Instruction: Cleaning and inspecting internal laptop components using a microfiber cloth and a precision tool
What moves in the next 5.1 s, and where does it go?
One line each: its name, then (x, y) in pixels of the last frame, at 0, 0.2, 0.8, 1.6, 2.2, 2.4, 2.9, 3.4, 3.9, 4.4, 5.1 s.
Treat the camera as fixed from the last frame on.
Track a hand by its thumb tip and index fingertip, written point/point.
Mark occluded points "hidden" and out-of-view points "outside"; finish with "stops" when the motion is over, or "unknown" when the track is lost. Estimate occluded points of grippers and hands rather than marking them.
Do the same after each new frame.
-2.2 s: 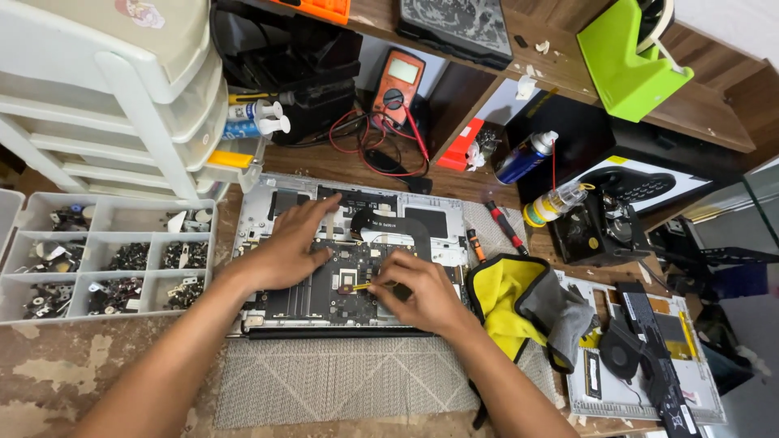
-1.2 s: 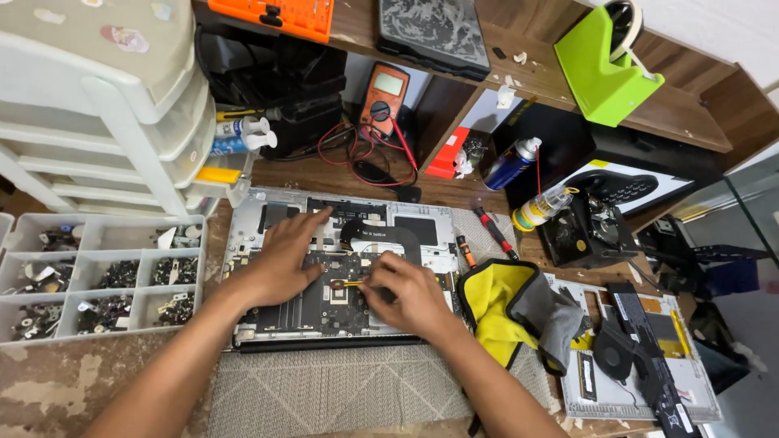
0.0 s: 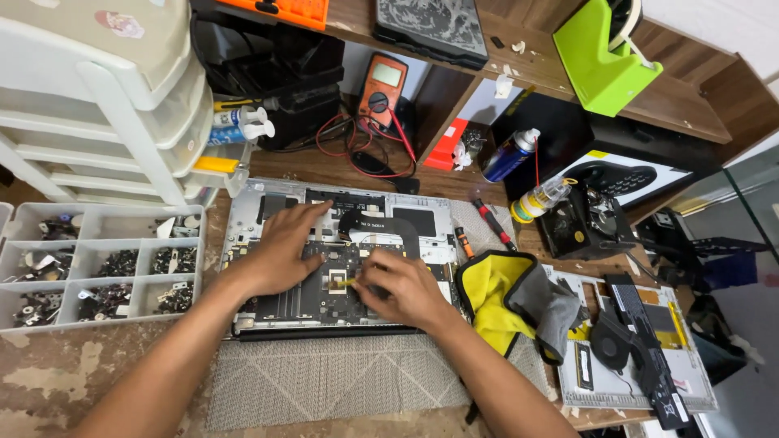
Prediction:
small yellow-handled brush: (354, 282) (350, 288) (355, 286) (363, 275) (352, 276) (361, 275) (351, 289) (360, 286) (364, 287) (361, 279) (376, 268)
left hand: (317, 265)/(329, 209) (317, 263)/(328, 212) (318, 261)/(331, 217) (324, 276)/(332, 222) (326, 267)/(333, 223) (327, 267)/(332, 223) (327, 266)/(333, 223) (328, 287)/(335, 230) (330, 273)/(334, 228) (329, 272)/(334, 229) (338, 272)/(332, 234)
right hand: (357, 286)/(366, 289) (358, 292)/(368, 293) (365, 293)/(372, 296) (372, 280)/(381, 286) (361, 281)/(367, 287) (371, 281)/(381, 285) (359, 295)/(367, 296) (369, 291)/(379, 292) (373, 290)/(382, 294) (371, 284)/(377, 285) (383, 277)/(391, 278)

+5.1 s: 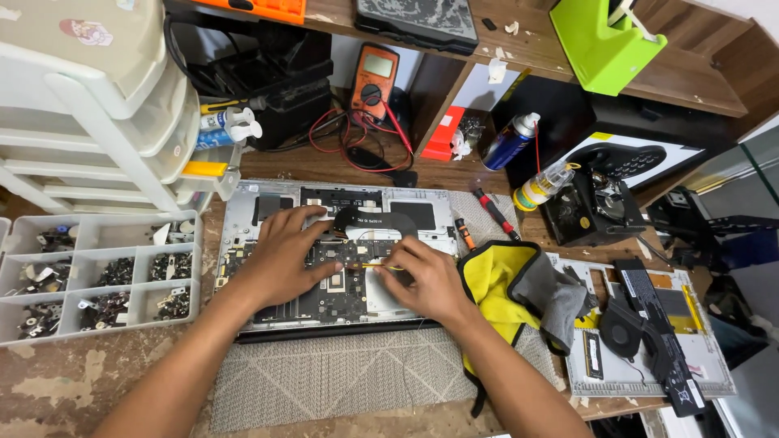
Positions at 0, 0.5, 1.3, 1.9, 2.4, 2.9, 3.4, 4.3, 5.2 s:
small yellow-handled brush: (374, 264) (377, 265) (376, 262) (377, 261) (374, 261) (371, 266) (353, 271) (354, 274) (390, 246)
left hand: (336, 269)/(329, 231) (332, 272)/(331, 230) (343, 271)/(329, 226) (336, 283)/(329, 229) (349, 279)/(329, 225) (339, 287)/(330, 229) (320, 245)/(334, 228) (316, 245)/(331, 226) (329, 278)/(328, 220)
right hand: (381, 272)/(390, 273) (381, 268)/(391, 271) (378, 265)/(388, 268) (379, 264)/(389, 266) (377, 264)/(386, 266) (374, 268)/(385, 270) (361, 274)/(368, 281) (359, 276)/(369, 282) (393, 249)/(400, 254)

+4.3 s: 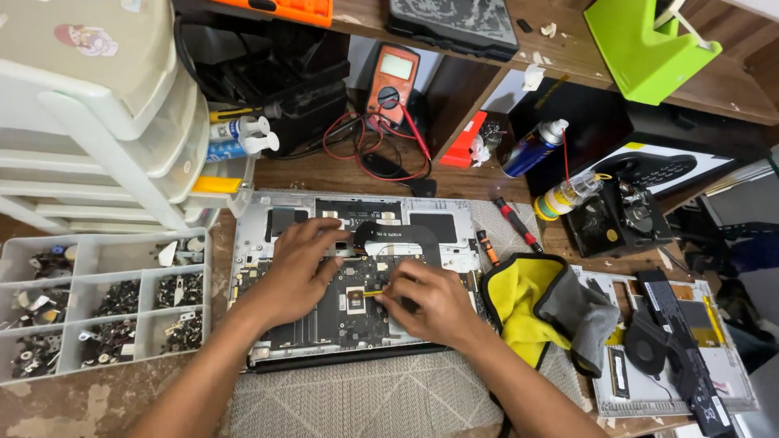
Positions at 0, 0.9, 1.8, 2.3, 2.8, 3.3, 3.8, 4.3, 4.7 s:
small yellow-handled brush: (376, 293) (414, 264) stops
left hand: (336, 263)/(350, 241) (350, 298)/(347, 235) (368, 298)/(346, 231) (349, 296)/(347, 228) (356, 306)/(351, 223) (364, 305)/(345, 227) (362, 254)/(334, 223) (354, 299)/(336, 219) (366, 296)/(339, 218)
right hand: (381, 295)/(392, 303) (418, 266)/(425, 272) (412, 266)/(421, 270) (415, 262)/(423, 266) stops

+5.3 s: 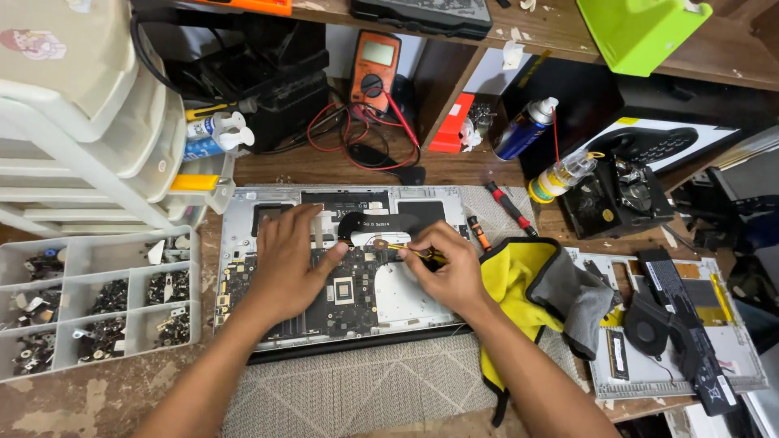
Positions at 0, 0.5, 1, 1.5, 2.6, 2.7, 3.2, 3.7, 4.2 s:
left hand: (348, 246)/(320, 208) (350, 287)/(323, 208) (361, 283)/(324, 211) (344, 282)/(323, 206) (348, 285)/(312, 206) (351, 295)/(316, 207) (353, 285)/(319, 206) (354, 281)/(317, 207) (340, 278)/(313, 209)

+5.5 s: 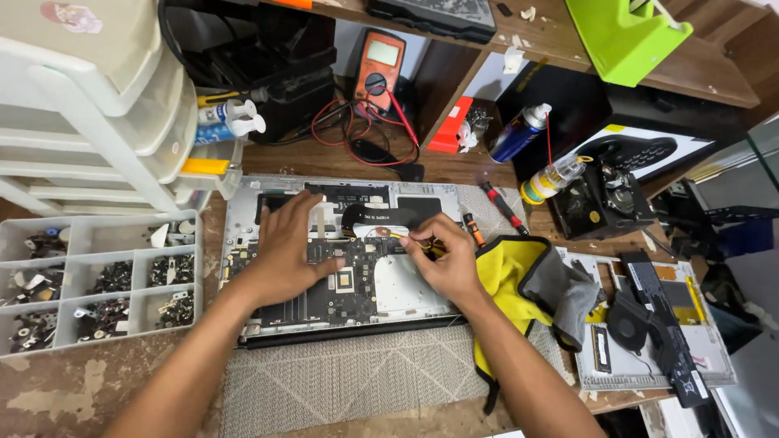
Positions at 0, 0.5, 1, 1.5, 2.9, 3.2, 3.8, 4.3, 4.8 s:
small yellow-handled brush: (405, 238) (400, 239) (389, 251) (365, 271) (402, 240) stops
left hand: (345, 267)/(321, 199) (356, 280)/(320, 195) (355, 260)/(311, 193) (326, 235)/(312, 193) (368, 275)/(334, 200) (340, 272)/(338, 209) (352, 279)/(334, 208) stops
right hand: (403, 237)/(412, 238) (399, 239)/(408, 239) (390, 251)/(397, 256) (370, 274)/(378, 281) (401, 238)/(412, 243) stops

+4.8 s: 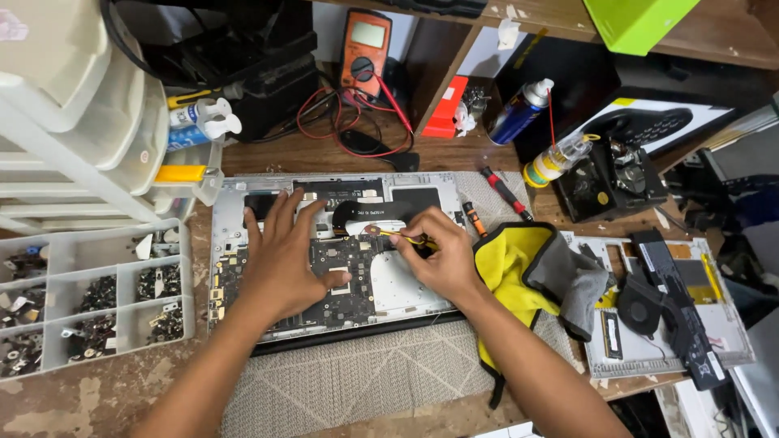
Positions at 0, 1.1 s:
small yellow-handled brush: (393, 235) (396, 262)
left hand: (350, 279)/(324, 204) (310, 218)/(317, 242)
right hand: (392, 235)/(403, 238) (407, 227)/(410, 229)

